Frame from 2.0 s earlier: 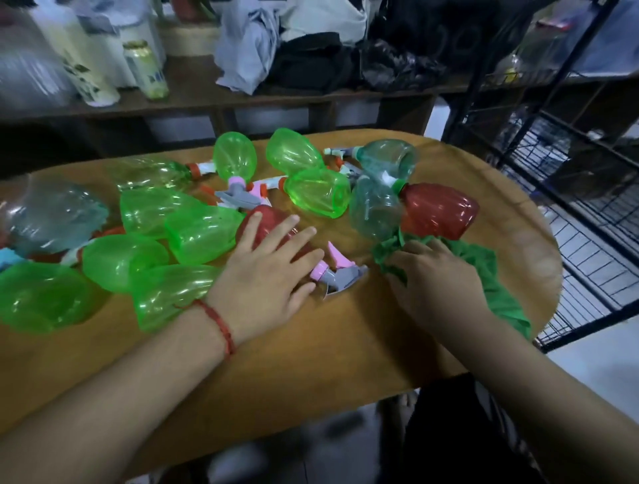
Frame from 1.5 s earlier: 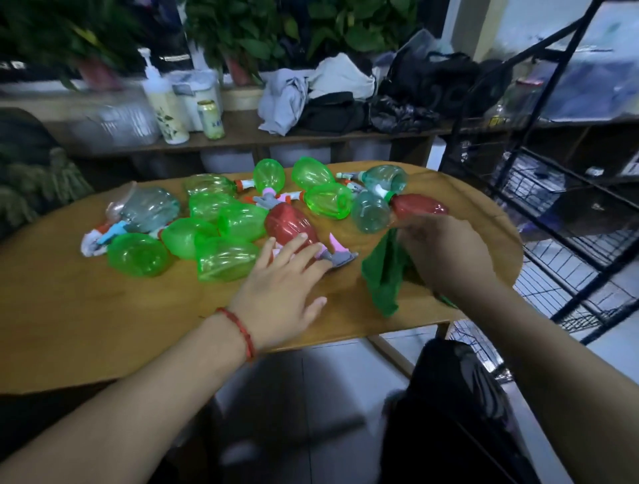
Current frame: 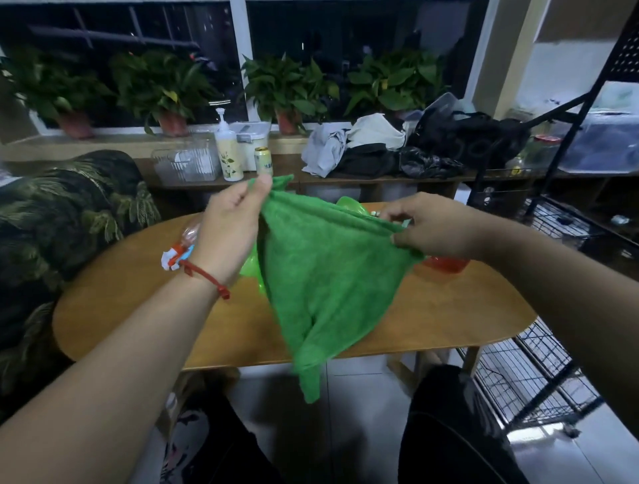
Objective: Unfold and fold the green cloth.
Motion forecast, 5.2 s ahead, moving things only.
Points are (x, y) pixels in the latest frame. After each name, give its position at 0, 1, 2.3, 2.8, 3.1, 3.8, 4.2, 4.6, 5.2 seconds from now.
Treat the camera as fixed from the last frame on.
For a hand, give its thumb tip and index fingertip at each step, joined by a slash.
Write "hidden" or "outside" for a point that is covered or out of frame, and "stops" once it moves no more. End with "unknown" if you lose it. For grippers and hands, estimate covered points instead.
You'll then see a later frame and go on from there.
green cloth: (329, 274) (332, 287) (362, 311) (398, 337) (414, 386) outside outside outside outside
left hand: (267, 171)/(282, 200) (276, 218)/(286, 228) (251, 244)/(290, 209) (262, 203)/(261, 191) (236, 252)/(206, 256) outside outside/(301, 477) outside/(263, 483) outside
right hand: (394, 238)/(382, 238) (370, 212)/(369, 219) (437, 180)/(422, 176) (490, 177)/(468, 166) (538, 222)/(512, 206) outside/(441, 466) (442, 469)/(430, 432) (443, 480)/(429, 446) outside

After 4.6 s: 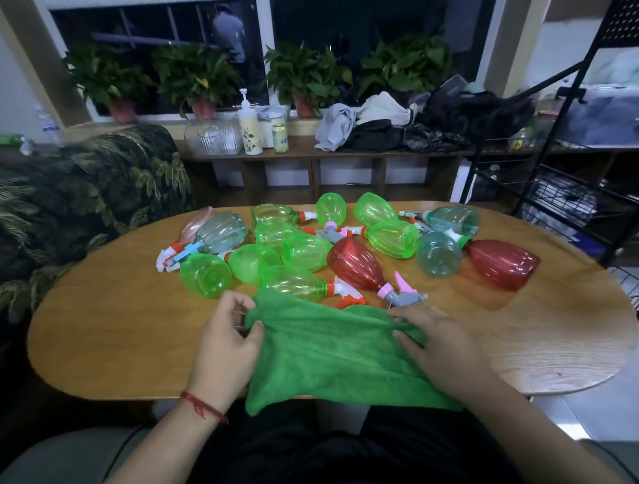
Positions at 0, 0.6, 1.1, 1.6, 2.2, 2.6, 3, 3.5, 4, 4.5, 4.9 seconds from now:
green cloth: (334, 354) (343, 357) (346, 363) (345, 364) (340, 364) (338, 363) (335, 361) (342, 352) (348, 352) (297, 358) (313, 353)
left hand: (261, 327)/(256, 313) (274, 420)/(289, 384) (262, 390)/(270, 380) (297, 368)/(306, 353) (285, 319)/(282, 321) (276, 353)/(283, 339) (267, 429)/(292, 387) (265, 328)/(267, 315) (315, 376)/(316, 370) (252, 296)/(283, 327) (320, 354)/(301, 322)
right hand: (395, 339)/(387, 315) (407, 416)/(396, 381) (419, 431)/(409, 392) (403, 352)/(387, 338) (386, 300)/(382, 297) (394, 400)/(396, 386) (427, 389)/(402, 380) (416, 326)/(408, 317) (430, 368)/(410, 361) (350, 326)/(314, 317) (362, 349)/(347, 342)

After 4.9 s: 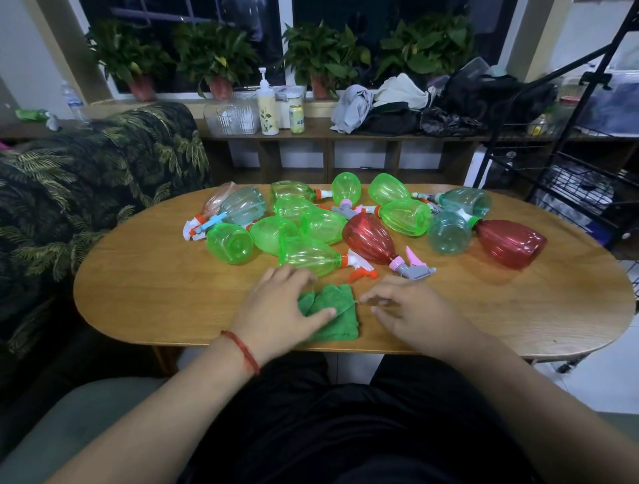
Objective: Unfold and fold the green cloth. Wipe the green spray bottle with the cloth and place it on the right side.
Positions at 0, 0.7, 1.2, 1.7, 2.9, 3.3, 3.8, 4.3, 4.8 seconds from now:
green cloth: (329, 311) (326, 314) (350, 291) (397, 281) (382, 262) (369, 267) (352, 264) (346, 274) (351, 268)
green spray bottle with white and orange trigger: (310, 255) (310, 255) (309, 257) (308, 258) (345, 269) (335, 277) (325, 279) (307, 266) (321, 275)
left hand: (336, 312)/(319, 285) (333, 340)/(330, 305) (326, 253)/(342, 252) (301, 267)/(289, 226) (355, 303)/(328, 266) (348, 315)/(327, 245) (339, 304)/(320, 241) (340, 293)/(298, 232) (346, 306)/(316, 238)
right hand: (373, 311)/(361, 304) (350, 319)/(337, 313) (360, 258)/(352, 245) (408, 250)/(398, 242) (384, 252)/(387, 236) (370, 255)/(364, 237) (355, 276)/(345, 239) (354, 284)/(332, 261) (348, 280)/(343, 241)

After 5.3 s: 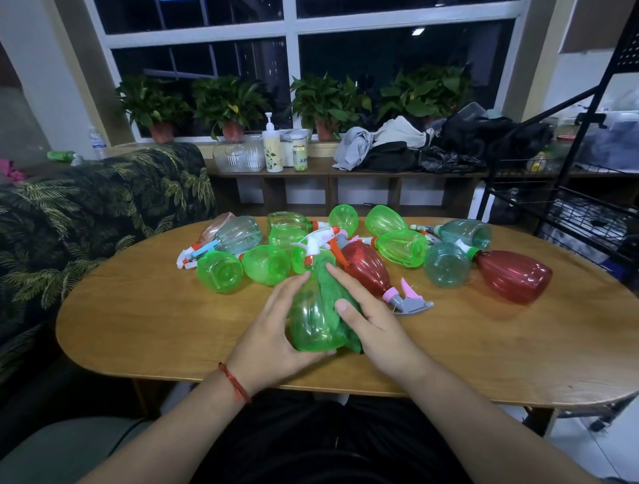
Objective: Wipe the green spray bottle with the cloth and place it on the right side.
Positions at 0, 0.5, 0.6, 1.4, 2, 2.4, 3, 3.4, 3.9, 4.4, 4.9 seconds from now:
green cloth: (335, 299) (322, 303) (323, 302) (328, 299) (353, 305) (339, 299) (350, 299) (339, 299) (341, 304) (356, 311) (332, 308)
green spray bottle with white and orange trigger: (313, 314) (294, 300) (296, 302) (301, 295) (324, 308) (317, 305) (324, 309) (318, 305) (317, 306) (326, 310) (305, 300)
left hand: (337, 352)/(310, 271) (323, 330)/(288, 263) (324, 333)/(292, 264) (333, 318)/(292, 263) (345, 346)/(317, 271) (346, 341)/(308, 265) (347, 351)/(319, 269) (346, 342)/(310, 267) (343, 342)/(311, 266) (347, 352)/(319, 271) (339, 330)/(300, 263)
right hand: (333, 302)/(326, 269) (329, 314)/(314, 281) (329, 313)/(316, 278) (335, 307)/(321, 273) (350, 293)/(334, 266) (341, 302)/(330, 268) (346, 285)/(332, 261) (341, 300)/(329, 268) (343, 301)/(331, 268) (351, 297)/(336, 269) (338, 313)/(320, 278)

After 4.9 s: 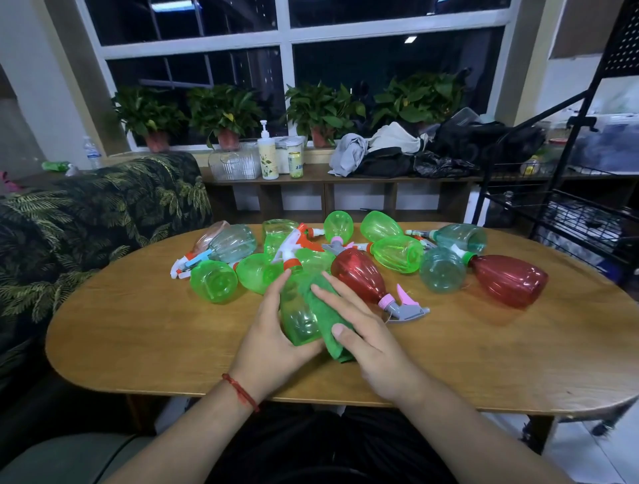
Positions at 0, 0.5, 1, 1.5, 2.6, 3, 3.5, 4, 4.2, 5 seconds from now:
green cloth: (327, 317) (353, 317) (327, 314) (345, 312) (345, 315) (349, 321) (327, 314) (355, 322) (347, 321) (359, 325)
green spray bottle with white and orange trigger: (301, 309) (324, 321) (303, 314) (320, 326) (319, 323) (319, 320) (305, 316) (326, 324) (322, 322) (327, 323)
left hand: (335, 340)/(294, 271) (346, 365)/(318, 278) (336, 347)/(300, 272) (346, 362)/(314, 282) (345, 365)/(312, 281) (347, 361)/(309, 276) (337, 348)/(300, 275) (350, 360)/(318, 277) (347, 358)/(314, 276) (351, 366)/(320, 277)
right hand: (333, 322)/(315, 287) (349, 305)/(334, 278) (334, 322)/(319, 287) (338, 305)/(326, 277) (342, 305)/(328, 275) (342, 308)/(328, 278) (332, 321)/(318, 284) (349, 306)/(334, 281) (342, 309)/(331, 279) (350, 303)/(333, 281)

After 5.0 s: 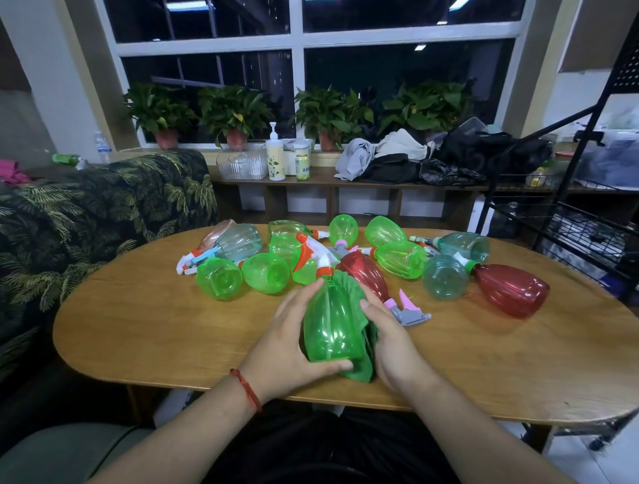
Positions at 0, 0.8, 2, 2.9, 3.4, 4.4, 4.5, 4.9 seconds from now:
green cloth: (361, 327) (331, 321) (350, 329) (359, 312) (359, 316) (340, 331) (349, 318) (317, 249)
green spray bottle with white and orange trigger: (330, 323) (306, 315) (323, 292) (326, 275) (333, 272) (304, 295) (305, 302) (320, 323)
left hand: (352, 367)/(325, 278) (336, 345)/(307, 276) (337, 297)/(315, 248) (343, 280)/(310, 249) (342, 297)/(324, 257) (322, 290)/(278, 257) (323, 300)/(271, 254) (338, 338)/(306, 268)
right hand: (353, 305)/(338, 283) (332, 328)/(319, 292) (358, 306)/(347, 278) (367, 293)/(363, 262) (378, 279)/(350, 269) (345, 305)/(337, 283) (355, 292)/(348, 268) (325, 262)/(312, 240)

